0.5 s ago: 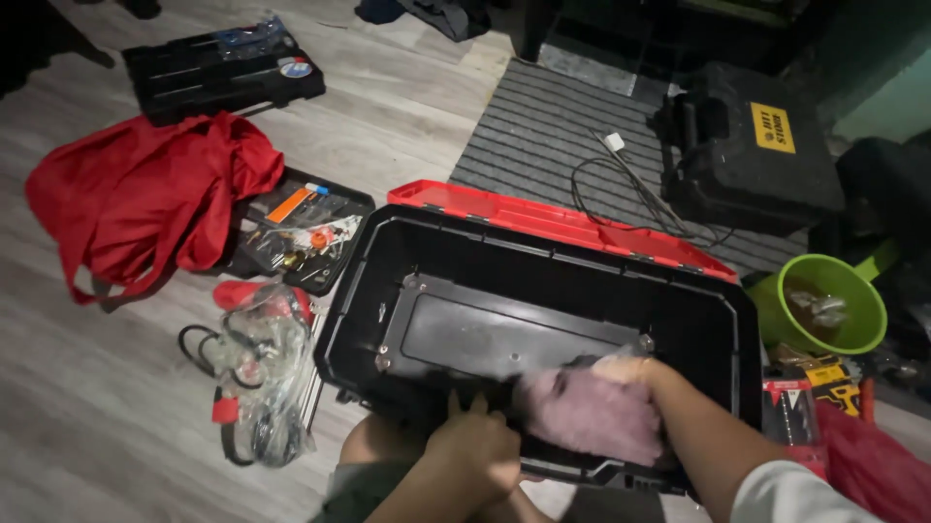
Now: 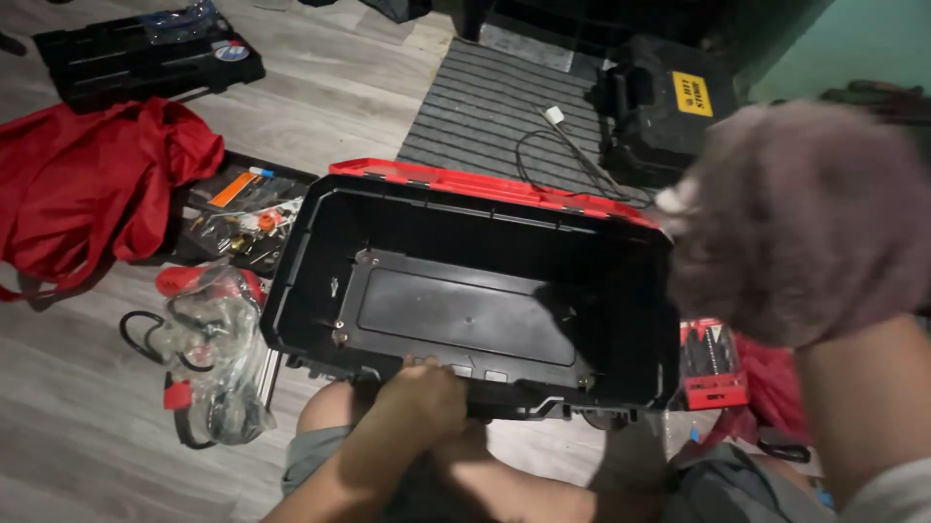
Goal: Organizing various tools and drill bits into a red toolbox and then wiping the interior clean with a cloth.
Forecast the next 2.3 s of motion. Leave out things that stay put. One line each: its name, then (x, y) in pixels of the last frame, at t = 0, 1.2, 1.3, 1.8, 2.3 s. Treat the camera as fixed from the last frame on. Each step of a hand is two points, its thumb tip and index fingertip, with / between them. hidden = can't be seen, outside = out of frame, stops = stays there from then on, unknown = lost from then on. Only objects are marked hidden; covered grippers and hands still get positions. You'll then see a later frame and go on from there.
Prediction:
mauve cleaning cloth: (800, 225) (820, 343) stops
left hand: (466, 414)/(450, 398) (439, 412)/(433, 410) (438, 415)/(433, 413) (452, 411)/(448, 413) (451, 418)/(447, 415)

